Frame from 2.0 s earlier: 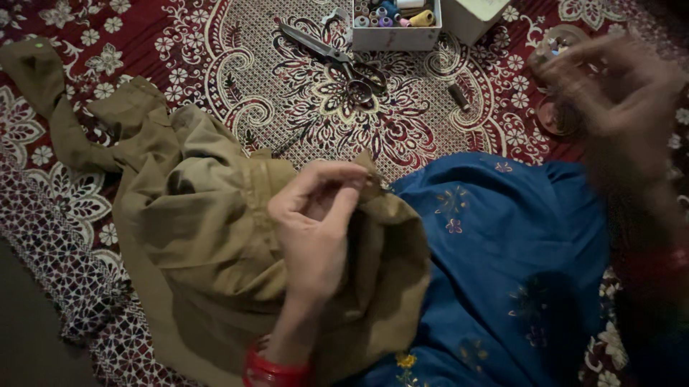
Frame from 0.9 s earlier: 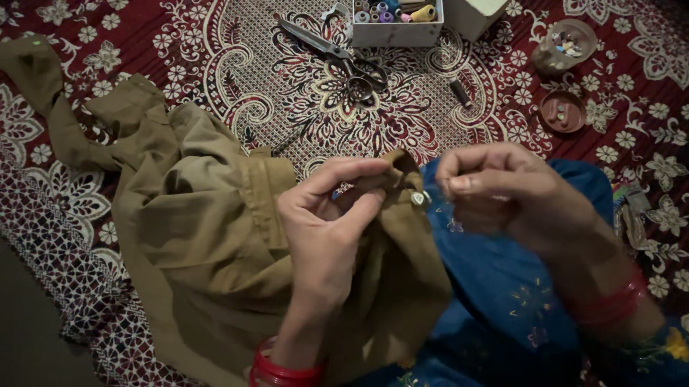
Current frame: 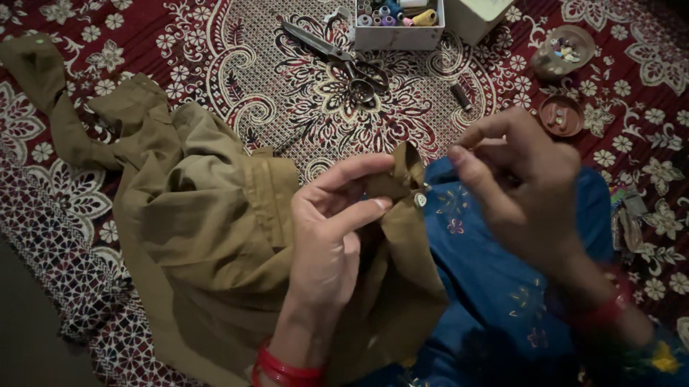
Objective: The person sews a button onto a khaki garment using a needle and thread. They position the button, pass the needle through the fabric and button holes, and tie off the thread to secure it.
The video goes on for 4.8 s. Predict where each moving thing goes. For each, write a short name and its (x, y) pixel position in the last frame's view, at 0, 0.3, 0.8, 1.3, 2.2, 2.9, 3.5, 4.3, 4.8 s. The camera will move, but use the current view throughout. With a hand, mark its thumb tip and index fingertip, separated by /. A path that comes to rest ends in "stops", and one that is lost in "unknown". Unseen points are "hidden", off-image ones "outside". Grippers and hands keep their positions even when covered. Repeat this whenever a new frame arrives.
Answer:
sewing needle with thread: (450, 151) (476, 167) (439, 178) (411, 187) (446, 186) (452, 207) (455, 195) (434, 165) (464, 180)
left hand: (383, 204)/(386, 161) (379, 197)/(374, 151) (383, 193)/(378, 143) (397, 206)/(392, 156) (405, 213)/(402, 158) (388, 198)/(378, 142) (423, 204)/(368, 114) (422, 224)/(369, 119) (410, 235)/(362, 126)
right hand: (466, 157)/(475, 145) (495, 164)/(488, 158) (455, 173)/(461, 152) (426, 195)/(419, 187) (462, 188)/(449, 192) (462, 215)/(460, 209) (478, 194)/(471, 206) (448, 170)/(443, 165) (486, 174)/(471, 170)

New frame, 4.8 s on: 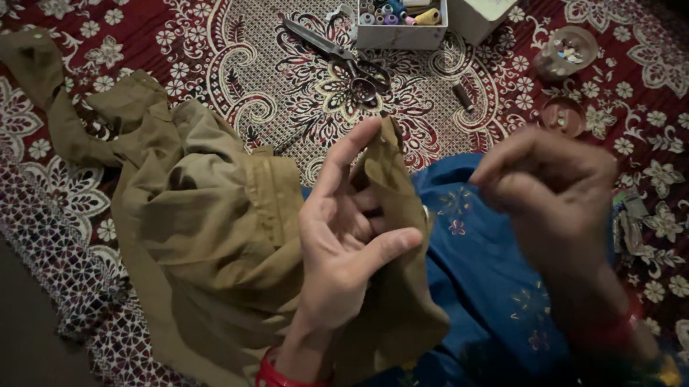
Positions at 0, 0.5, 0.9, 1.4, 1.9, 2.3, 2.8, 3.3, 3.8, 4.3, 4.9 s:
sewing needle with thread: (472, 183) hidden hidden hidden (453, 202) (457, 207) hidden hidden hidden hidden hidden
left hand: (417, 237)/(370, 125) (400, 270)/(370, 135) (409, 220)/(376, 116) (427, 224)/(417, 192) (428, 234)/(424, 216) (423, 238)/(411, 224) (383, 218)/(398, 203) (432, 248)/(429, 237) (435, 224)/(426, 216) (429, 224)/(418, 217) (417, 205)/(418, 190)
right hand: (494, 177)/(479, 173) (434, 254)/(433, 234) (469, 210)/(460, 202) (455, 214)/(450, 201) (452, 224)/(447, 214) (457, 229)/(454, 218) (466, 256)/(468, 252) (474, 233)/(466, 226) (468, 212)/(454, 222) (471, 193)/(464, 202) (469, 191)/(457, 202)

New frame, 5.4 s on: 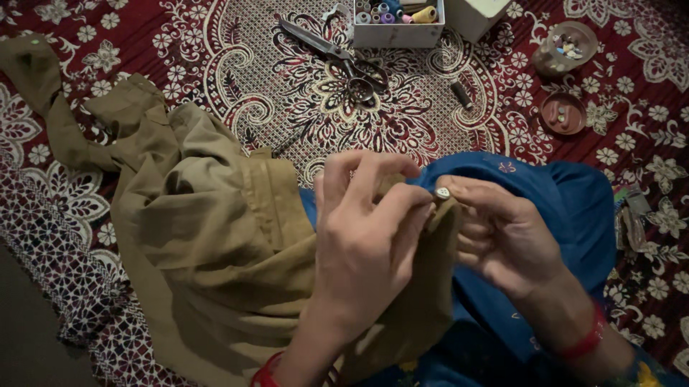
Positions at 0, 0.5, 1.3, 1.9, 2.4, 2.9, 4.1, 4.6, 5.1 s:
sewing needle with thread: hidden hidden hidden hidden hidden hidden (473, 103) (518, 65) (386, 232)
left hand: (429, 210)/(423, 198) (406, 183)/(400, 179) (412, 210)/(417, 184) (407, 237)/(411, 211) (416, 254)/(427, 234) (408, 277)/(409, 260) (313, 265)/(323, 257) (362, 229)/(358, 217) (364, 255)/(371, 228)
right hand: (462, 187)/(454, 202) (449, 204)/(452, 228) (532, 195)/(535, 218) (599, 44)/(598, 46) (657, 22)/(643, 15) (470, 160)/(463, 155) (480, 105)/(494, 117) (521, 64)/(528, 61) (402, 230)/(389, 235)

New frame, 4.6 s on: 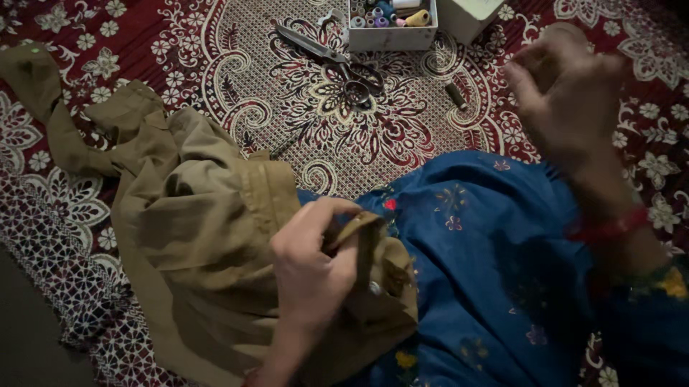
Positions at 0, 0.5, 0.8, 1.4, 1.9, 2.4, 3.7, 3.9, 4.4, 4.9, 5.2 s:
sewing needle with thread: (508, 63) (382, 230) (385, 216) (400, 192) (414, 171) hidden (411, 210) (417, 211) hidden hidden hidden
light green button: hidden hidden hidden hidden hidden (356, 232) (389, 218) (399, 221) (393, 201) (397, 203) (405, 213)
left hand: (358, 227)/(354, 215) (360, 252)/(367, 225) (370, 238)/(366, 231) (365, 252)/(372, 251) (356, 249)/(356, 248) (356, 246)/(348, 268) (387, 232)/(377, 230) (399, 232)/(385, 228) (382, 216)/(377, 214) (388, 218)/(382, 212) (390, 221)/(384, 214)
right hand: (511, 63)/(517, 60) (398, 227)/(385, 233) (404, 202)/(408, 216) (404, 224)/(381, 223) (420, 173)/(452, 188) (481, 78)/(507, 103) (409, 211)/(419, 205) (420, 213)/(431, 211) (426, 209)/(428, 198) (408, 208)/(405, 190) (426, 179)/(431, 177)

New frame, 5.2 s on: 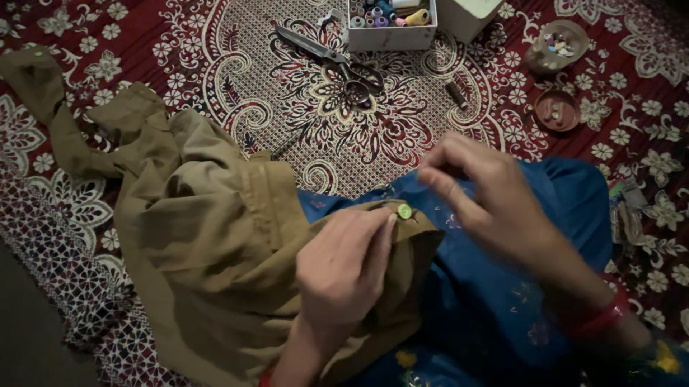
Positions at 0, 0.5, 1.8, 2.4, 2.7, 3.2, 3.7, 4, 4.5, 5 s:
light green button: (405, 212) (398, 212) (397, 205) (398, 199) (396, 206) (397, 212) (399, 221) (401, 228) (405, 242) (416, 240)
left hand: (390, 220)/(384, 213) (387, 220)/(378, 215) (408, 209)/(396, 194) (405, 202)/(399, 188) (406, 210)/(400, 196) (404, 213)/(399, 201) (390, 223)/(384, 207) (397, 232)/(386, 217) (411, 245)/(388, 231) (414, 245)/(398, 236)
right hand: (426, 177)/(431, 175) (437, 182)/(432, 163) (419, 199)/(417, 191) (414, 196)/(416, 199) (412, 198)/(417, 208) (413, 198)/(408, 189) (414, 211)/(418, 205) (421, 219)/(422, 213) (444, 245)/(440, 237) (435, 251)/(431, 232)

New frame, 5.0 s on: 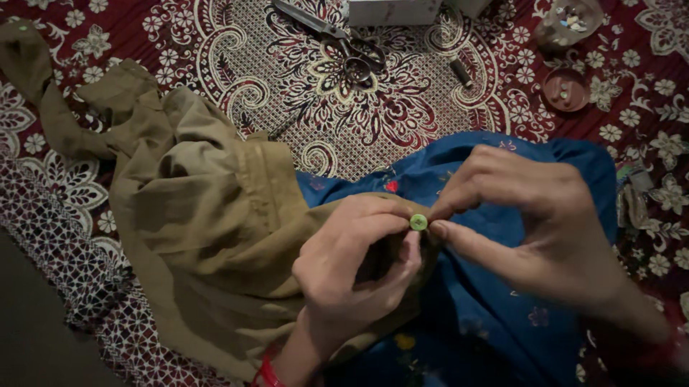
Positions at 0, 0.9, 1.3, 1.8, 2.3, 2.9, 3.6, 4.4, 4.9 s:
light green button: (418, 223) (429, 234) (422, 218) (392, 207) (311, 160) (325, 151) (341, 140) hidden hidden
left hand: (416, 228)/(399, 219) (419, 242)/(413, 229) (422, 228)/(412, 215) (385, 217)/(375, 195) (305, 173)/(297, 170) (355, 176)/(357, 172) (352, 160)/(364, 174) (358, 153)/(386, 162) (372, 157)/(369, 181)
right hand: (437, 234)/(433, 215) (447, 218)/(443, 229) (435, 241)/(440, 231) (469, 189)/(446, 179) (383, 234)/(386, 217) (373, 190)/(378, 176) (375, 192)/(372, 181) (424, 195)/(441, 171) (446, 166)/(432, 176)

